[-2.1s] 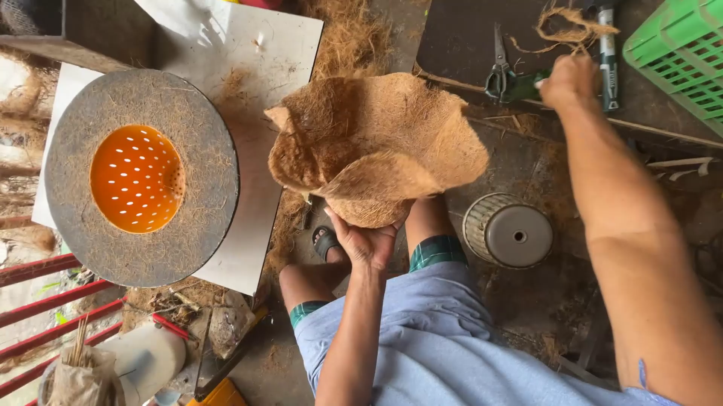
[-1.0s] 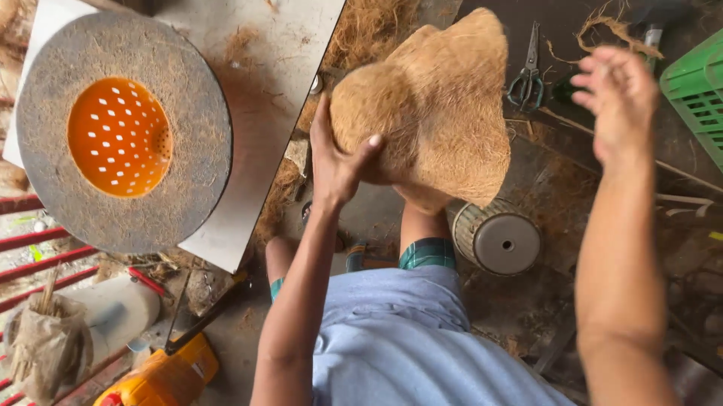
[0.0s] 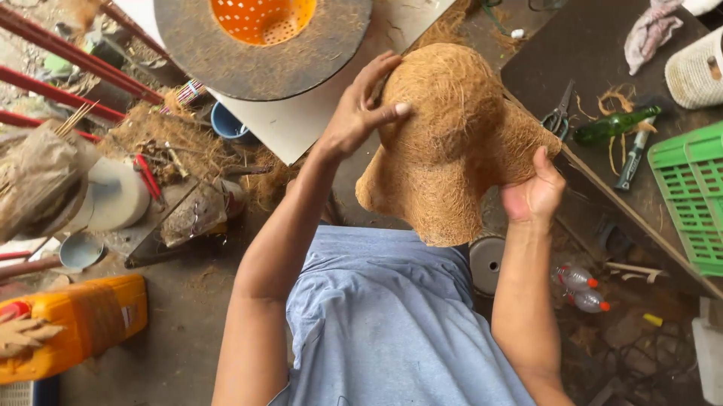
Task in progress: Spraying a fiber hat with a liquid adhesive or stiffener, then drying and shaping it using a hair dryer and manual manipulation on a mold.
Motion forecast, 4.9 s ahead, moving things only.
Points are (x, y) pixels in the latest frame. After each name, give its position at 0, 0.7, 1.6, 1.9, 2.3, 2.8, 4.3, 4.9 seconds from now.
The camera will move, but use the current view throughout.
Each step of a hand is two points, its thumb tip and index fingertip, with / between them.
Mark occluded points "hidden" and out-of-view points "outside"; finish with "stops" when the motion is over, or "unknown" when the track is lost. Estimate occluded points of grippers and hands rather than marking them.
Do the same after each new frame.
brown coconut fiber hat: (450, 138) (423, 116) outside outside stops
left hand: (404, 108)/(399, 58) (415, 187)/(363, 65) outside outside (318, 88)/(283, 122) (370, 22)/(343, 36) (326, 120)/(312, 129) outside
right hand: (540, 148)/(525, 130) (500, 132)/(499, 108) outside outside outside outside outside outside

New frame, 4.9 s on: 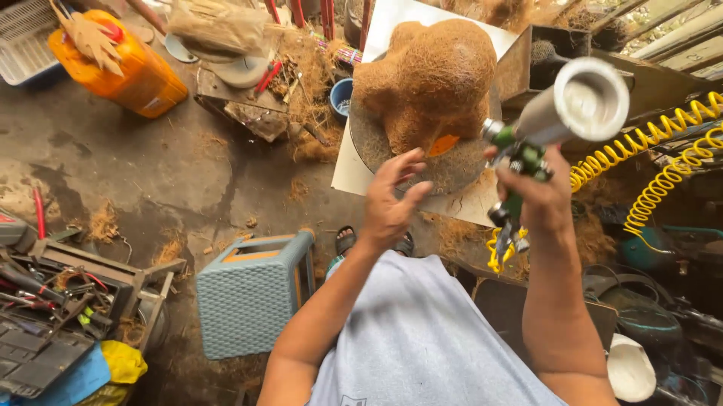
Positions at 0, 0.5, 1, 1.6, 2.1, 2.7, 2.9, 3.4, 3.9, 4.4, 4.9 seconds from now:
brown coconut fiber hat: (429, 81) (429, 81) (429, 81) (429, 81) (429, 81) (429, 81) (429, 81) (429, 81) (429, 81) (443, 102) (423, 100)
green spray gun with metal cup and coiled hose: (537, 138) (558, 212) (614, 251) (621, 251) (609, 250) (546, 209) (537, 179) (532, 110) (513, 148) (577, 175) (619, 170)
left hand: (431, 184)/(419, 151) (503, 204)/(498, 183) (552, 245)/(549, 237) (561, 235)/(569, 212) (556, 235)/(553, 191) (427, 203)/(420, 175) (363, 213)/(353, 190) (339, 224)/(328, 202) (344, 212)/(331, 185) (507, 93)/(495, 27) (505, 79)/(479, 19)
right hand: (496, 166)/(506, 149) (504, 234)/(512, 223) (555, 275)/(553, 250) (559, 271)/(566, 245) (551, 269)/(561, 243) (507, 220)/(503, 211) (503, 190)/(513, 179) (513, 118)/(522, 110) (491, 167)/(502, 167) (547, 193)/(550, 181) (587, 186)/(584, 169)

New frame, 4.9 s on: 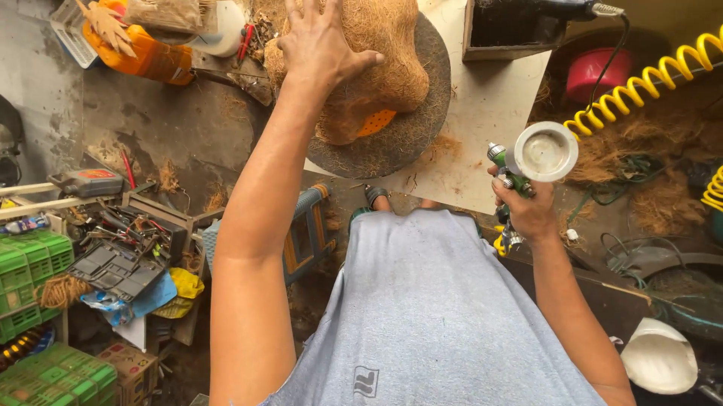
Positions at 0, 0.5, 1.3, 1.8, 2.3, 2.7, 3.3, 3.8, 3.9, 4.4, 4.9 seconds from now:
brown coconut fiber hat: (356, 65) (356, 85) (336, 115) (330, 96) (324, 80) (314, 72) (316, 66) (326, 65) (325, 66) (329, 65) (314, 65)
green spray gun with metal cup and coiled hose: (529, 167) (522, 154) (485, 163) (485, 134) (476, 111) (457, 82) (468, 73) (458, 53) (460, 46) (470, 43) (454, 51)
left hand: (384, 54)/outside (327, 157)/(356, 76) (353, 137)/(304, 70) (336, 165)/(319, 86) (336, 166)/(330, 87) (331, 153)/(355, 105) (341, 148)/(358, 107) (340, 137)/(377, 110) (346, 140)/(377, 112) (347, 160)/(367, 106) (334, 157)/(341, 95)
right hand: (495, 183)/(499, 160) (493, 176)/(492, 155) (469, 186)/(477, 183) (465, 161)/(471, 125) (453, 144)/(452, 129) (445, 127)/(447, 114) (450, 114)/(450, 101) (436, 98)/(438, 70) (438, 89)/(440, 66) (447, 89)/(448, 65) (439, 95)/(453, 86)

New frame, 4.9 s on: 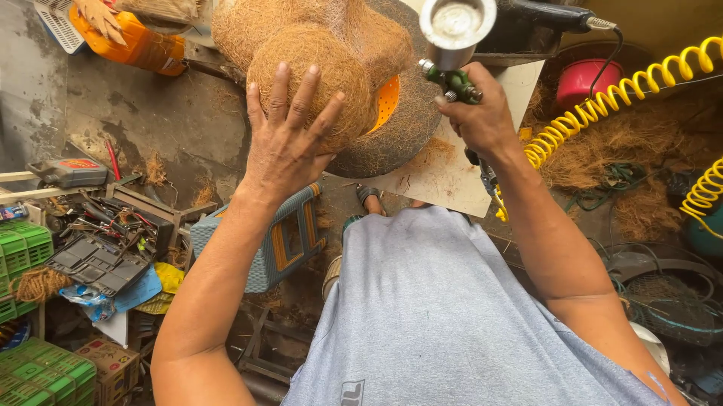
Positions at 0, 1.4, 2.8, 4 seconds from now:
brown coconut fiber hat: (313, 62) (304, 84) (291, 81) (299, 104)
green spray gun with metal cup and coiled hose: (454, 56) (402, 86) (386, 113) (430, 119)
left hand: (330, 155)/(341, 94) (301, 108)/(238, 48) (258, 70)/(192, 53) (291, 77)/(221, 51)
right hand: (437, 98)/(452, 90) (402, 129)/(406, 113) (385, 151)/(386, 125) (422, 153)/(427, 143)

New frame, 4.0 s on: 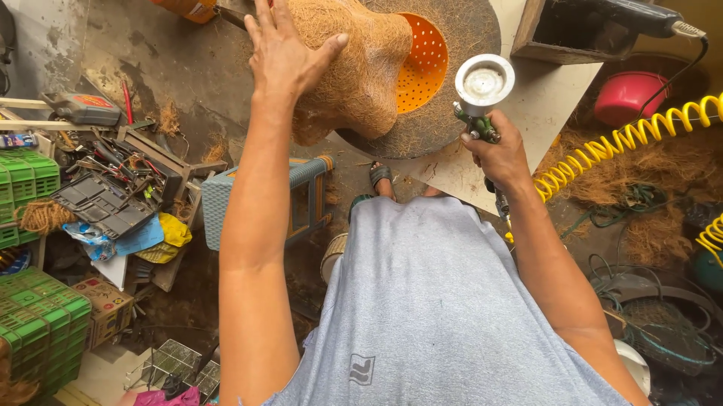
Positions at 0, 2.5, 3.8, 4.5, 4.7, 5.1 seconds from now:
brown coconut fiber hat: (345, 65) hidden hidden (350, 75) (350, 80) (354, 73)
green spray gun with metal cup and coiled hose: (480, 104) (457, 100) (450, 92) (462, 103) stops
right hand: (465, 138)/(472, 129) (449, 136)/(455, 125) (449, 133)/(462, 125) (450, 138)/(456, 127) (447, 139)/(453, 130) (451, 144)/(454, 129)

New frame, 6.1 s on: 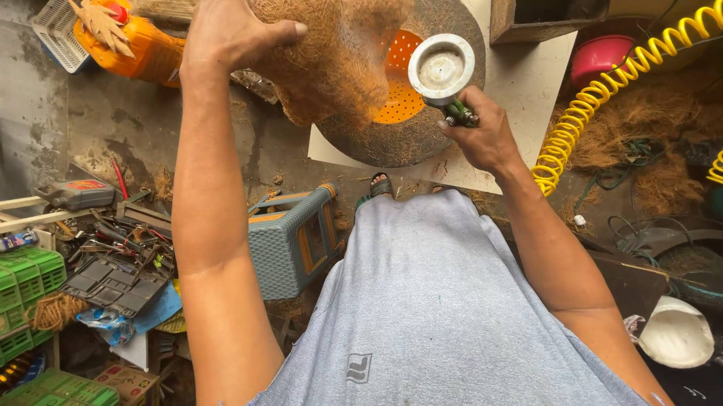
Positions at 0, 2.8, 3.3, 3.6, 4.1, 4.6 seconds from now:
brown coconut fiber hat: (328, 51) (326, 12) outside (334, 41) (410, 105) (436, 112)
green spray gun with metal cup and coiled hose: (446, 83) (457, 106) (537, 129) (569, 165) (607, 203) (585, 205)
left hand: (301, 30)/outside outside (197, 56)/(237, 24) (262, 73)/(298, 46) (319, 111)/(351, 95) (345, 114)/(367, 99)
right hand: (440, 124)/(452, 114) (441, 137)/(452, 125) (503, 145)/(515, 124) (529, 169)/(546, 153) (559, 206)/(564, 201) (536, 201)/(535, 210)

